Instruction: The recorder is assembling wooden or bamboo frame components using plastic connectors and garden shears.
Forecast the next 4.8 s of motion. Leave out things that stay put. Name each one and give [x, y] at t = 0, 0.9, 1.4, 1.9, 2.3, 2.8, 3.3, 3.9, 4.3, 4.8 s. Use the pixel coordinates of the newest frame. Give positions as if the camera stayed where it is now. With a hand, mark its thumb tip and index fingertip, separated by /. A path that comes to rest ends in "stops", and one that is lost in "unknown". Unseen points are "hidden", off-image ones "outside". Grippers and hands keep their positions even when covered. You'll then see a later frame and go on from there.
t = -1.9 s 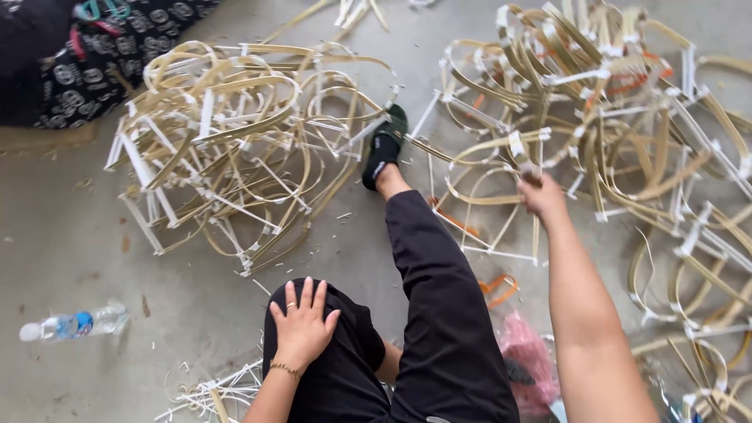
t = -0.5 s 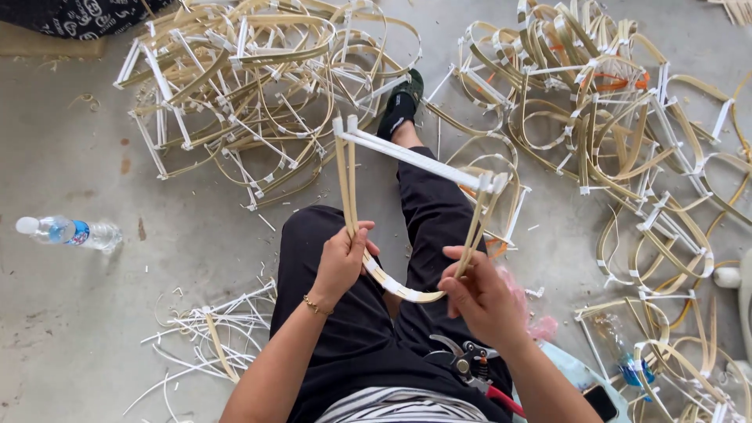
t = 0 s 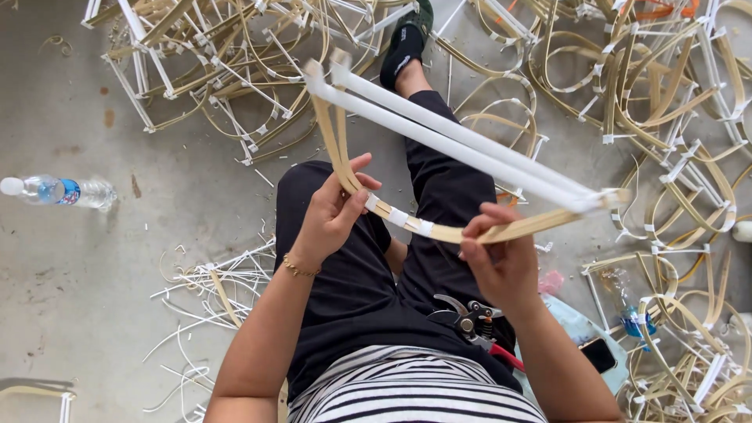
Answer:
U-shaped bamboo frame with white crossbar: [441, 176] [484, 256] [439, 230] [462, 245] [449, 155] [398, 152] [411, 157] [389, 214] [435, 201] [475, 189]
left hand: [362, 189]/[366, 160] [405, 254]/[417, 253] [409, 241]/[413, 244] [411, 235]/[423, 243] [353, 192]/[389, 205] [363, 193]/[375, 186] [369, 194]/[378, 188] [341, 163]/[346, 164] [372, 243]/[385, 216] [396, 226]/[417, 223]
right hand: [471, 240]/[487, 208] [458, 209]/[462, 189] [444, 204]/[449, 195] [458, 194]/[462, 178] [468, 189]/[473, 177] [421, 226]/[435, 196] [423, 232]/[435, 206] [421, 272]/[424, 243] [479, 205]/[467, 189] [482, 200]/[467, 183]

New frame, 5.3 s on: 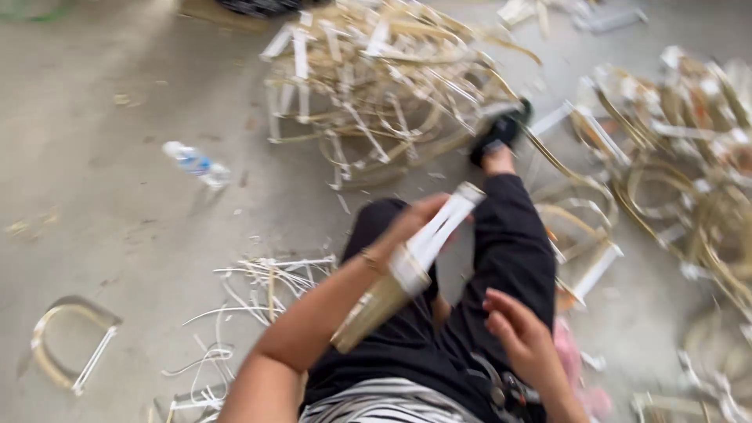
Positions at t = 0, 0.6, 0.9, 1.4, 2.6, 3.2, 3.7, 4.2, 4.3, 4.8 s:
U-shaped bamboo frame with white crossbar: [405, 268] [426, 321] [442, 342] [397, 325] [406, 297] [412, 292] [403, 276] [369, 273] [370, 276] [403, 319]
garden shears with red handle: [508, 394] [508, 394] [508, 394] [508, 394] [508, 394] hidden hidden [537, 394] [542, 403] [641, 346]
left hand: [456, 216]/[470, 218] [475, 319]/[478, 318] [470, 339]/[457, 347] [465, 351]/[460, 344] [497, 301]/[487, 274] [481, 279]/[500, 261] [410, 197]/[415, 186] [437, 217]/[450, 227] [443, 220]/[455, 231] [479, 279]/[500, 266]
right hand: [495, 319]/[491, 295] [499, 331]/[488, 347] [484, 339]/[480, 359] [470, 354]/[471, 376] [508, 379]/[515, 347] unknown

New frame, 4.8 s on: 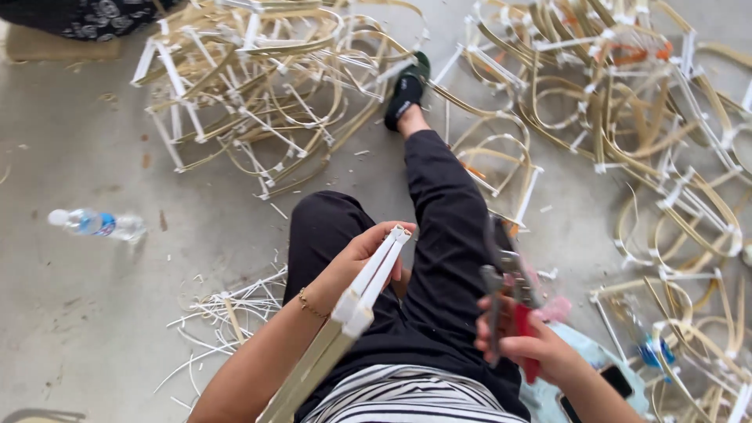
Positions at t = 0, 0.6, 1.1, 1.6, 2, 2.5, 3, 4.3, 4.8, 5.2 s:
U-shaped bamboo frame with white crossbar: [341, 323] [383, 368] [382, 363] [369, 360] [373, 278] [356, 350] [358, 353] [358, 368] [357, 369] [362, 350]
garden shears with red handle: [508, 294] [493, 282] [487, 282] [469, 286] [497, 245] [432, 249] [459, 284] [470, 299] [466, 304] [472, 303]
left hand: [397, 252]/[412, 230] [417, 268]/[427, 266] [417, 267]/[426, 267] [417, 260]/[431, 262] [346, 205]/[344, 182] [422, 297]/[434, 253] [397, 258]/[409, 263] [406, 277]/[423, 268] [408, 281]/[422, 274] [404, 263]/[416, 255]
right hand: [516, 335]/[488, 299] [479, 360]/[460, 287] [472, 346]/[459, 283] [457, 325]/[459, 310] [455, 290]/[452, 257] [422, 289]/[421, 259] [468, 330]/[461, 279] [471, 351]/[460, 290] [481, 348]/[468, 283] [480, 345]/[475, 283]

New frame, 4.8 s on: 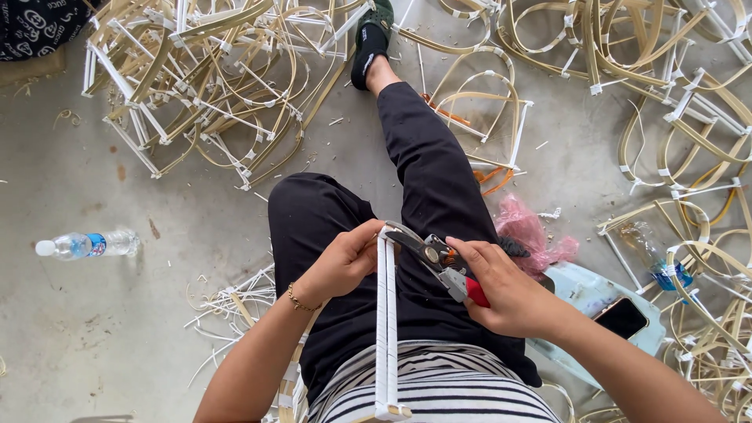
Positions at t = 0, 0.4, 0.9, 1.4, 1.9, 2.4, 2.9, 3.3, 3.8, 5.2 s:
U-shaped bamboo frame with white crossbar: [347, 341] [351, 320] [396, 195] [472, 198] [373, 120] [238, 47] hidden hidden hidden hidden
U-shaped bamboo frame with white crossbar: [484, 123] [484, 123] [484, 123] [484, 123] [484, 123] [484, 123] [495, 136] [507, 139] [484, 127] [458, 147]
garden shears with red handle: [444, 266] [457, 258] [457, 297] stops
left hand: [386, 246]/[399, 236] [378, 228]/[390, 218] [302, 128]/[301, 116] [345, 214]/[351, 194] [319, 185]/[321, 164] [307, 199]/[294, 184] [295, 189]/[284, 174] [299, 175]/[287, 158] [389, 282]/[410, 264] [332, 188]/[353, 189]
right hand: [470, 301]/[449, 238] [471, 296]/[459, 235] [438, 256]/[435, 205] [499, 211]/[502, 190] [528, 188]/[555, 140] [492, 186]/[497, 173] [485, 180]/[489, 171] [488, 159]/[488, 147] [499, 144]/[479, 124] [483, 230]/[479, 217]

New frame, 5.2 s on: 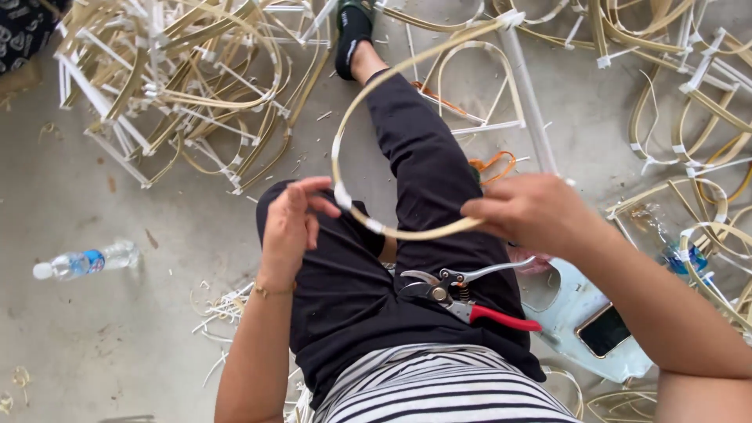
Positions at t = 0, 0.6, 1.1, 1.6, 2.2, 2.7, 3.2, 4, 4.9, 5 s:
U-shaped bamboo frame with white crossbar: [441, 135] [371, 155] [416, 152] [437, 184] [404, 234] [392, 253] [378, 295] [348, 297] [343, 271] [340, 264]
left hand: [306, 189]/[331, 186] [308, 191]/[315, 175] [327, 258]/[327, 235] [357, 288]/[352, 272] [334, 205]/[322, 175] [318, 196]/[333, 186] [373, 227]/[384, 191] [389, 296]/[389, 292] [384, 273]/[379, 235] [362, 235]/[367, 202]
right hand: [474, 224]/[470, 209] [458, 257]/[466, 242] [436, 219]/[427, 186] [445, 210]/[436, 189] [486, 268]/[469, 269] [438, 338]/[444, 333] [404, 227]/[389, 223] [420, 284]/[428, 303] [462, 318]/[449, 260] [481, 315]/[470, 246]

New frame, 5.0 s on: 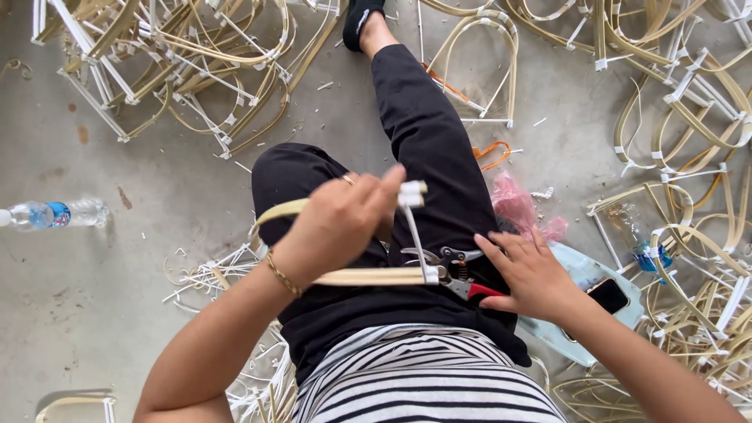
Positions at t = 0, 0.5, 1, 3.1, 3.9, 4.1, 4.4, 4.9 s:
U-shaped bamboo frame with white crossbar: [347, 241] [314, 304] [347, 317] [208, 147] stops
U-shaped bamboo frame with white crossbar: [479, 71] [479, 71] [479, 71] [493, 58] [391, 108] [349, 124] [361, 124] [306, 109]
garden shears with red handle: [456, 273] [493, 235] [475, 244] [446, 262] stops
thin bamboo sliver: hidden hidden hidden hidden [424, 125] [383, 143] [381, 164] hidden
left hand: [385, 205]/[396, 172] [380, 203]/[399, 179] [397, 214]/[414, 200] unknown
right hand: [481, 304]/[479, 234] [483, 287]/[480, 256] [469, 295]/[455, 221] [473, 98]/[477, 93] [574, 212]/[593, 129] [452, 243]/[448, 188] [430, 241]/[425, 228] [545, 190]/[545, 183]

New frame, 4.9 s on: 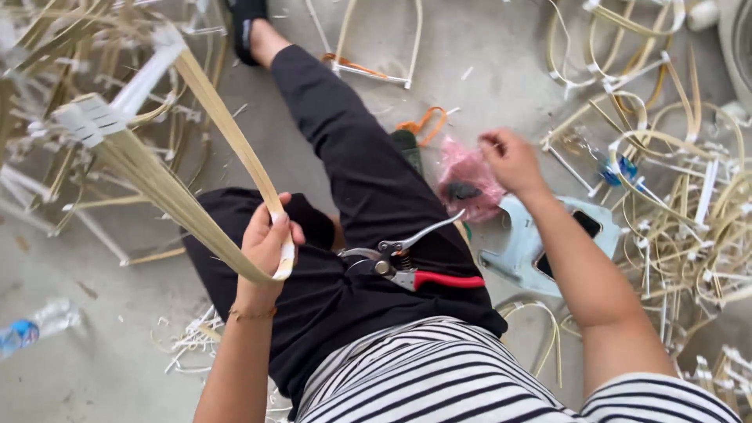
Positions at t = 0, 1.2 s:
U-shaped bamboo frame with white crossbar: [194, 159] [347, 142]
left hand: [281, 212]/[286, 194] [329, 232]/[339, 200]
right hand: [480, 146]/[479, 139] [338, 116]/[355, 81]

